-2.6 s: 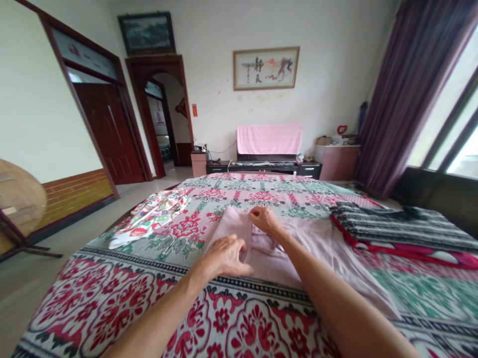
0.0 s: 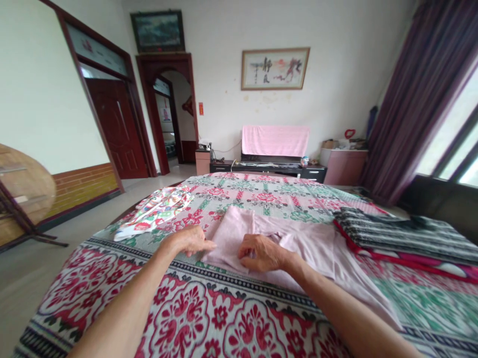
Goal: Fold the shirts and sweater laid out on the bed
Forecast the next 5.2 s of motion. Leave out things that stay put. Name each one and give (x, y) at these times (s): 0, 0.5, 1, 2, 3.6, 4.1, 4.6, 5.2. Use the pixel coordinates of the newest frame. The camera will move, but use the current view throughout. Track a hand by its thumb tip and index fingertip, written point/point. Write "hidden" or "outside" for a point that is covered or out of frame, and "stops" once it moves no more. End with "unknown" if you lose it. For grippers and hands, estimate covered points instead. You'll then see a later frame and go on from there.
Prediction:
pale pink shirt: (290, 247) (274, 250) (267, 249) (271, 248) (268, 251) (267, 250) (255, 247) (274, 246)
left hand: (213, 248)/(198, 253) (214, 256)/(200, 258) (211, 256)/(203, 255) (258, 245)/(257, 243) (234, 255)/(220, 263) (236, 261)/(221, 267) (218, 244)/(211, 243) (286, 251)/(283, 250)
right hand: (247, 259)/(242, 261) (236, 211)/(232, 210) unknown

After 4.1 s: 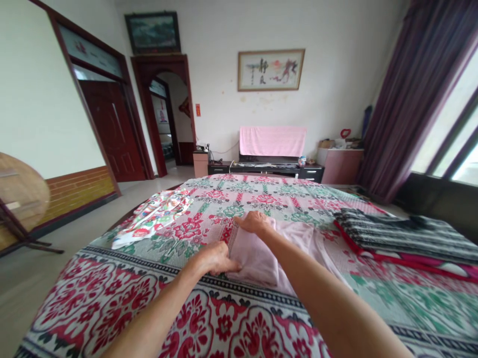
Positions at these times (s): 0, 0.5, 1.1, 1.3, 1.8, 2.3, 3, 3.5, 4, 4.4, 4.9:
pale pink shirt: (269, 254) (257, 250) (277, 250) (279, 246) (279, 246) (278, 253) (276, 250) (276, 238) (250, 224) (249, 222) (256, 243)
left hand: (238, 266)/(224, 272) (220, 249)/(213, 248) (289, 256)/(287, 255) (298, 271)/(298, 272) (302, 268)/(296, 263) (291, 278)/(278, 247) (301, 302)/(295, 286) (279, 261)/(282, 267) (233, 214)/(233, 215) (230, 211)/(227, 212) (222, 229)/(220, 229)
right hand: (234, 220)/(241, 220) (237, 207)/(238, 212) (281, 213)/(282, 217) (288, 220)/(287, 223) (295, 229)/(291, 215) (285, 232)/(278, 226) (291, 222)/(288, 223) (291, 223)/(285, 213) (291, 230)/(276, 221) (290, 222)/(282, 220) (281, 222)/(278, 222)

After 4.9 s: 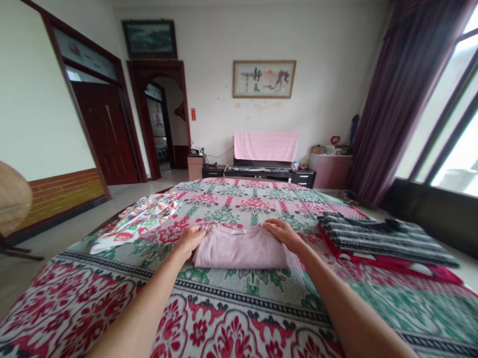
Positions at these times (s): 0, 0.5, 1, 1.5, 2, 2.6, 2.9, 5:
left hand: (207, 233)/(205, 233) (207, 233)/(204, 227) (200, 224)/(199, 235) (203, 232)/(203, 234) (202, 233)/(200, 238) (204, 231)/(203, 234) (203, 233)/(205, 231) (211, 226)/(207, 222)
right hand: (265, 225)/(263, 226) (269, 232)/(265, 223) (275, 224)/(269, 225) (273, 235)/(272, 227) (274, 238)/(271, 231) (272, 234)/(271, 239) (269, 236)/(272, 244) unknown

